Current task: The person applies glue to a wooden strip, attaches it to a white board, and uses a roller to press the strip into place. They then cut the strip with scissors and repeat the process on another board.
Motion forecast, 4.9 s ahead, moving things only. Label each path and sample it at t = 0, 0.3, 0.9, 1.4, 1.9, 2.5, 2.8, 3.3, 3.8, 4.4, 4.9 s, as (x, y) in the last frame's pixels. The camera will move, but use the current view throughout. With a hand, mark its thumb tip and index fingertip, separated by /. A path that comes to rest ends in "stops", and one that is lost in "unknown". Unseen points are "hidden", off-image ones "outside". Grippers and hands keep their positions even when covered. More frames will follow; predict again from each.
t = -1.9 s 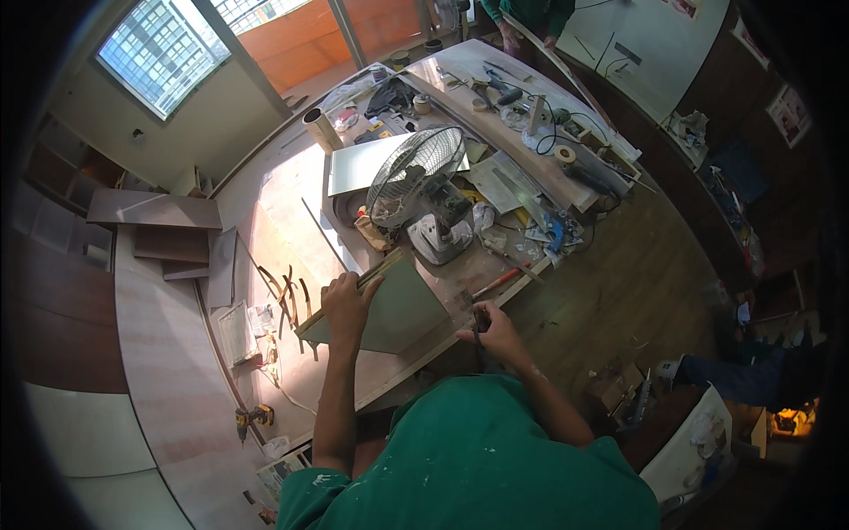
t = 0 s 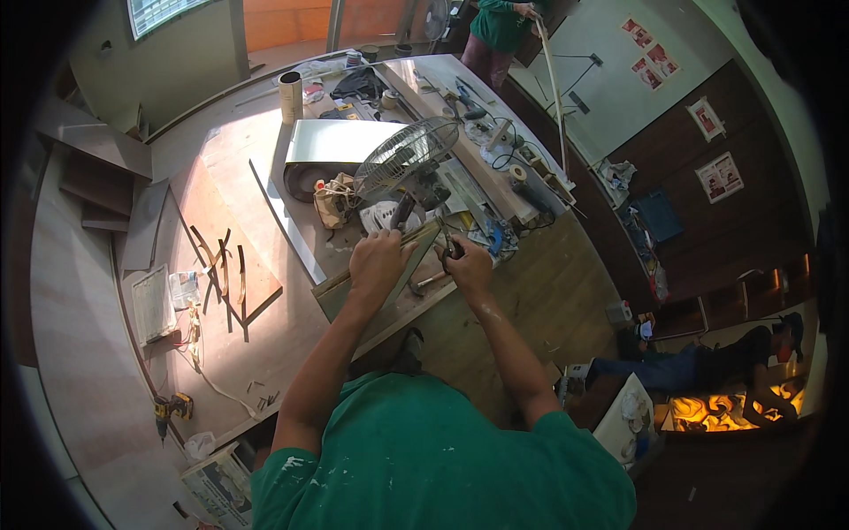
white board with brown edging: (395, 276) (397, 272) (398, 273) (396, 272) (393, 270) (385, 268) (369, 274) (353, 278) (355, 292) (367, 317) (380, 343)
black-handled scissors: (448, 244) (449, 241) (451, 243) (452, 241) (456, 245) (484, 281) (495, 294) (509, 312) (498, 299) (481, 253) (402, 275)
left hand: (416, 244)/(393, 245) (417, 243)/(394, 243) (416, 241)/(394, 241) (414, 240)/(393, 239) (412, 236)/(391, 235) (411, 234)/(389, 233) (400, 233)/(378, 232) (386, 236)/(361, 236) (393, 258)/(370, 255) (396, 254)/(389, 260) (363, 262)/(374, 267)
right hand: (442, 252)/(451, 239) (437, 249)/(451, 238) (442, 246)/(452, 239) (446, 248)/(454, 233) (448, 243)/(455, 242) (452, 388)/(459, 383) (449, 437)/(451, 428) (500, 315)/(502, 303) (499, 309)/(497, 301) (481, 268)/(486, 243) (413, 292)/(407, 264)

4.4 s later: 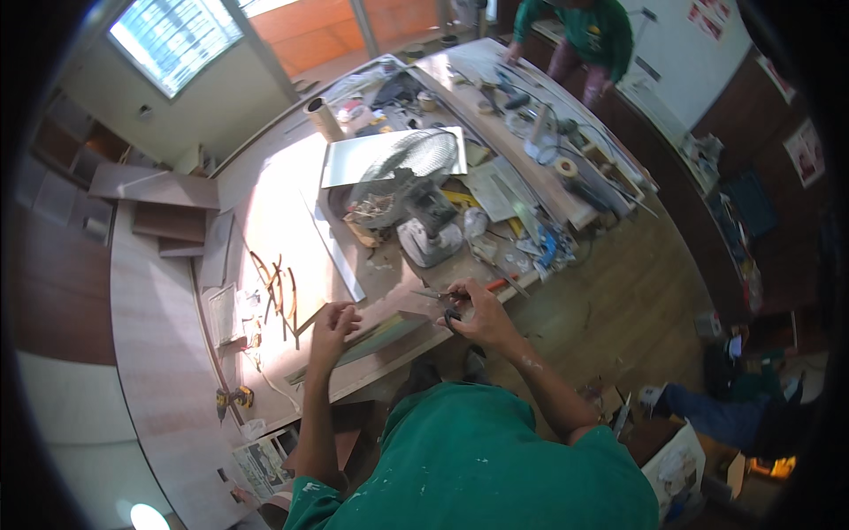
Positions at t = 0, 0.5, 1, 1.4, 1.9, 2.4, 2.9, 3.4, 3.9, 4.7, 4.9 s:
white board with brown edging: (375, 344) (386, 370) (386, 370) (386, 370) (386, 370) (379, 351) (370, 348) (363, 367) (358, 370) (361, 367) (365, 361)
black-handled scissors: (444, 302) (343, 328) (376, 323) (490, 293) (537, 339) (518, 309) (517, 264) (509, 254) (507, 253) (508, 244) (508, 244)
left hand: (347, 307)/(353, 308) (311, 317)/(329, 318) (309, 326)/(312, 330) (303, 259)/(302, 250) (348, 313)/(350, 289) (372, 358)/(357, 332) (340, 328)/(342, 327) (344, 355)/(321, 357) (333, 352)/(319, 350) (338, 347)/(320, 347) (359, 344)/(333, 339)
right hand: (442, 320)/(454, 290) (359, 344)/(356, 317) (385, 332)/(378, 306) (481, 308)/(496, 285) (526, 337)/(538, 333) (510, 305)/(519, 312) (512, 268)/(519, 268) (507, 261)/(512, 261) (509, 256)/(510, 256) (491, 274)/(495, 269) (491, 279)/(494, 278)

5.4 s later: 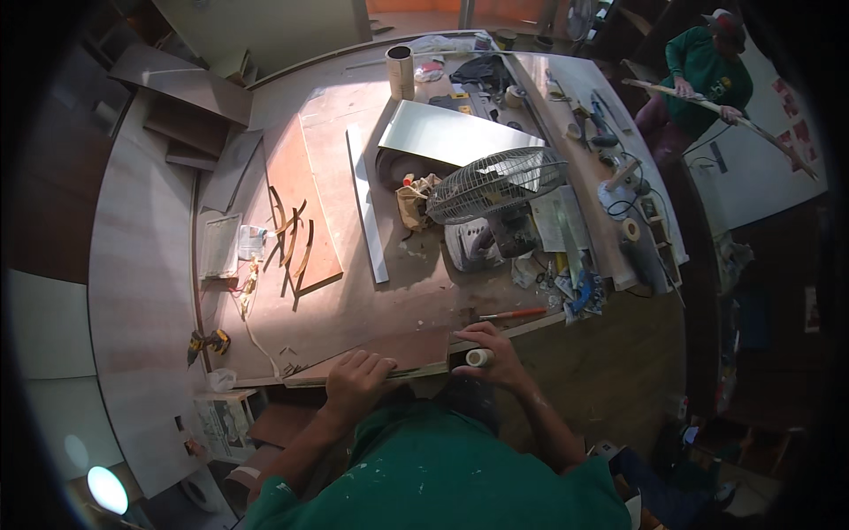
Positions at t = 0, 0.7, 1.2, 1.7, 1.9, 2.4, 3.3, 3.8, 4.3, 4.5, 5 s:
white board with brown edging: (385, 358) (300, 353) (360, 323) (499, 357) (477, 345) (470, 327) (464, 323) (460, 319) stops
metal file with wooden handle: (480, 359) (372, 366) (422, 410) (546, 433) (513, 406) (503, 370) (497, 362) (503, 375) (479, 391) (493, 382) (524, 393)
left hand: (399, 383)/(391, 365) (253, 371)/(225, 355) (326, 308)/(346, 294) (485, 302)/(458, 304) (480, 300)/(453, 301) (466, 286)/(440, 289) (449, 294)/(437, 284) (434, 310)/(429, 303) (470, 423)/(463, 420) (479, 408)/(475, 407) (435, 288)/(432, 275)
right hand: (458, 368)/(460, 334) (365, 369)/(365, 357) (392, 390)/(407, 382) (533, 415)/(535, 418) (514, 391)/(511, 396) (502, 356)/(496, 365) (497, 349)/(493, 360) (507, 361)/(501, 366) (472, 380)/(468, 380) (483, 378)/(480, 382) (516, 390)/(515, 397)

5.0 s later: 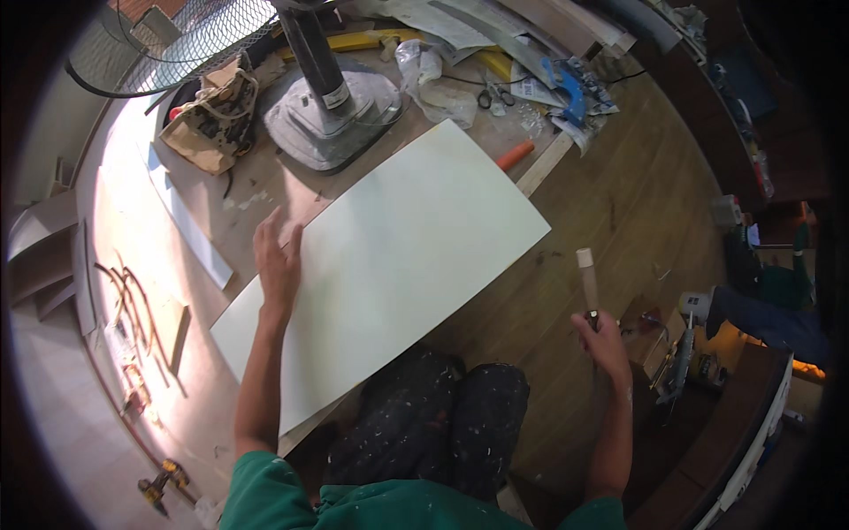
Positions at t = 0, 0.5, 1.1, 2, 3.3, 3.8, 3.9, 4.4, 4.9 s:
white board with brown edging: (385, 265) (365, 281) (355, 301) (365, 273) (384, 245) (364, 268) (358, 262) (339, 292) (344, 301)
metal file with wooden handle: (592, 313) (573, 387) (548, 356) (487, 307) (498, 289) (524, 369) (531, 401) (530, 360) (498, 313)
left hand: (304, 231)/(286, 213) (317, 222)/(303, 210) (320, 224)/(309, 213) (298, 253)/(285, 240) (273, 299)/(248, 276) (300, 302)/(266, 251) (298, 293)/(258, 241) (312, 308)/(271, 283) (314, 319)/(274, 302)
right hand: (575, 315)/(578, 326) (562, 389)/(554, 390) (534, 358)/(532, 373) (463, 300)/(470, 303) (474, 285)/(473, 284) (505, 391)/(486, 380) (501, 406)/(486, 391) (527, 418)/(528, 365) (518, 376)/(534, 368)

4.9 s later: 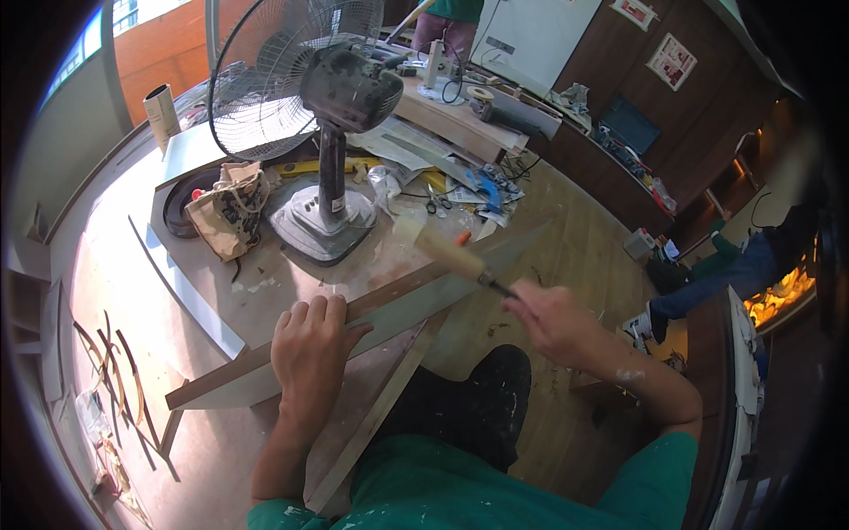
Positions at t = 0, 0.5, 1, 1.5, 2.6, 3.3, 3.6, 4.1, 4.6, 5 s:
white board with brown edging: (385, 311) (399, 309) (406, 300) (408, 298) (382, 310) (351, 323) (352, 322) (333, 330) (332, 334) (320, 336)
metal file with wooden handle: (486, 278) (519, 247) (548, 253) (584, 228) (506, 255) (437, 272) (429, 269) (387, 320) (375, 348) (328, 337)
left hand: (362, 329)/(337, 311) (406, 320)/(375, 258) (436, 312)/(402, 248) (436, 311)/(402, 247) (395, 327)/(351, 275) (260, 365)/(217, 362) (220, 375)/(181, 373) (210, 387)/(209, 376) (227, 388)/(229, 380) (239, 375)/(234, 377)
right hand: (509, 308)/(515, 307) (529, 282)/(535, 291) (563, 273)/(566, 284) (584, 255)/(586, 268) (518, 276)/(527, 287) (464, 291)/(482, 302) (450, 298)/(466, 307) (410, 340)/(432, 338) (401, 370)/(415, 370) (328, 384)/(347, 378)

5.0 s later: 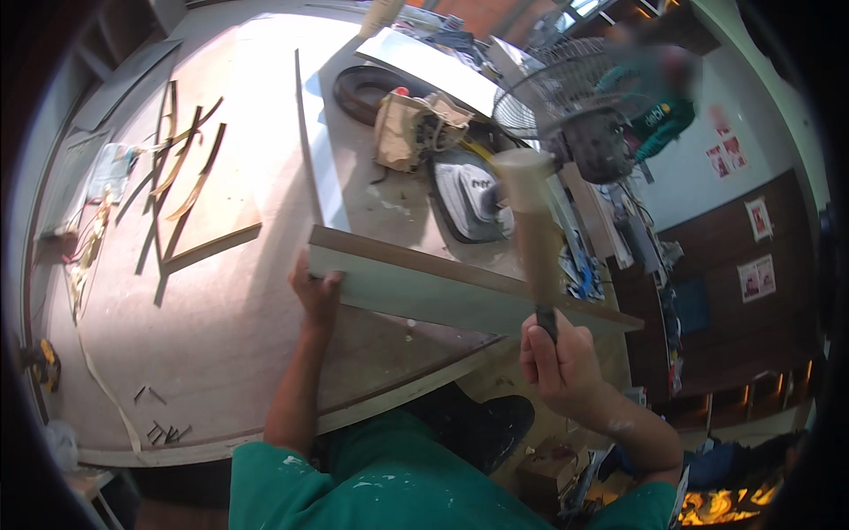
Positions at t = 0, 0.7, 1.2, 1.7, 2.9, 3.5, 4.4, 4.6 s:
white board with brown edging: (444, 291) (455, 298) (455, 294) (468, 304) (463, 307) (456, 302) (514, 283) (509, 268)
metal file with wooden handle: (544, 305) (399, 263) (415, 278) (481, 309) (588, 334) (618, 344) (579, 325) (564, 316)
left hand: (339, 266)/(320, 263) (348, 265)/(323, 268) (339, 270)/(321, 268) (327, 270)/(316, 264) (308, 276)/(301, 264) (292, 268)/(285, 254) (345, 238)/(327, 230) (339, 226)/(322, 221)
right hand: (515, 338)/(524, 343) (402, 305)/(420, 317) (431, 315)/(450, 323) (494, 343)/(507, 351) (584, 358)/(580, 380) (615, 362)/(607, 379) (577, 326)/(559, 326) (561, 309)/(544, 309)

